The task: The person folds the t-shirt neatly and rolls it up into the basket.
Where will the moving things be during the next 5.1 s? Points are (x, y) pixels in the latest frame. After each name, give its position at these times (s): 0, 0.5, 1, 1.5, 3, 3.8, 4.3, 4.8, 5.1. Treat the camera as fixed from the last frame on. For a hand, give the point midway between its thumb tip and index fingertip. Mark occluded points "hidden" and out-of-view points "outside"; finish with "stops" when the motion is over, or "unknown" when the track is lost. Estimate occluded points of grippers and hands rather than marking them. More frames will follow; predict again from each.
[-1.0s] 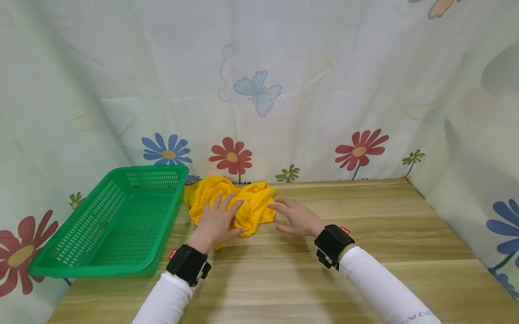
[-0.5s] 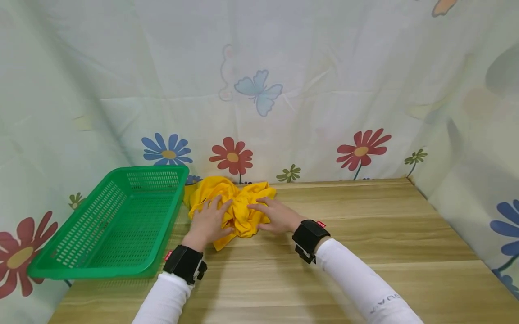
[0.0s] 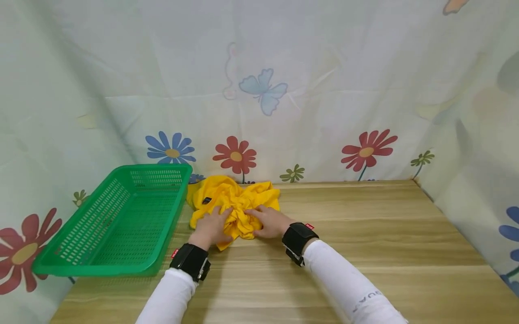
yellow t-shirt: (235, 206) (238, 208) (252, 214) (270, 222) (278, 231) (288, 221) (293, 223) (280, 224) (289, 216)
left hand: (238, 221) (243, 225) (259, 235) (276, 245) (256, 216) (256, 216) (252, 221) (237, 216) (229, 206)
right hand: (253, 221) (258, 225) (276, 235) (293, 246) (288, 227) (255, 246) (259, 247) (292, 221) (323, 194)

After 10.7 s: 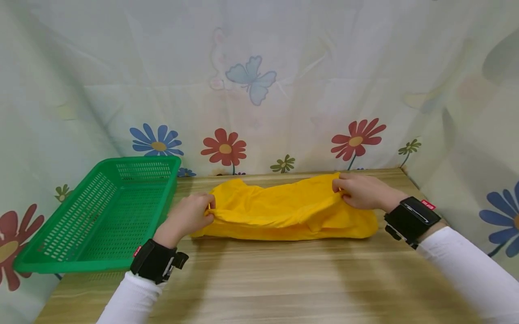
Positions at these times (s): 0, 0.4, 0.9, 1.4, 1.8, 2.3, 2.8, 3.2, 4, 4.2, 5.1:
yellow t-shirt: (285, 211) (283, 212) (283, 213) (282, 213) (283, 213) (283, 213) (283, 210) (284, 211) (288, 232) stops
left hand: (218, 213) (220, 212) (224, 212) (223, 221) (224, 221) (221, 217) (213, 205) (208, 217) (207, 262) (212, 254) (228, 227)
right hand: (341, 197) (331, 196) (333, 204) (327, 217) (327, 216) (329, 212) (341, 197) (359, 210) (368, 273) (362, 264) (333, 220)

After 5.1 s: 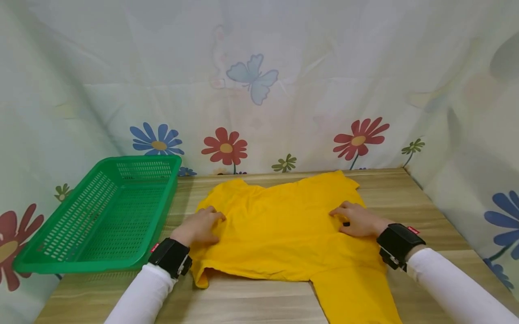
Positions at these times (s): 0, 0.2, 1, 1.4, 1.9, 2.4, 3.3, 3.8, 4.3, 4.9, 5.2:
yellow t-shirt: (292, 234) (291, 231) (290, 222) (288, 221) (289, 222) (290, 222) (289, 222) (288, 212) stops
left hand: (228, 228) (229, 223) (228, 216) (209, 236) (213, 251) (219, 255) (202, 243) (203, 230) (207, 219) (207, 201) (214, 205)
right hand: (335, 220) (333, 216) (333, 208) (345, 231) (359, 276) (364, 291) (381, 261) (373, 223) (346, 194) (332, 184) (332, 189)

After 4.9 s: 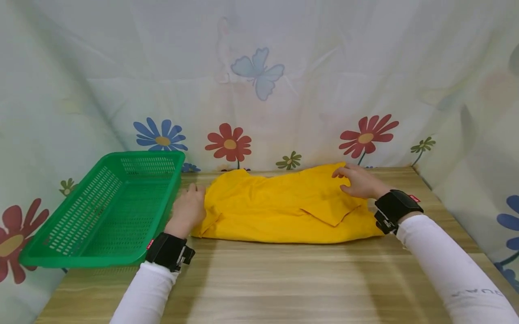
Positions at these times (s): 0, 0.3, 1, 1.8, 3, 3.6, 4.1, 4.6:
left hand: (210, 198) (217, 203) (214, 220) (205, 207) (208, 210) (239, 224) (226, 219) (216, 217)
right hand: (338, 183) (338, 188) (334, 218) (341, 203) (325, 181) (334, 215) (345, 232) (358, 236)

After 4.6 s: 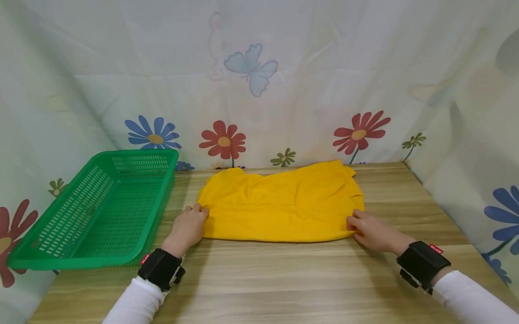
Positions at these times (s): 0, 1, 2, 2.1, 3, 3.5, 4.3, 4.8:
left hand: (211, 215) (207, 212) (233, 229) (232, 228) (209, 216) (202, 214) (197, 218) (217, 221)
right hand: (352, 231) (369, 217) (354, 228) (354, 227) (358, 217) stops

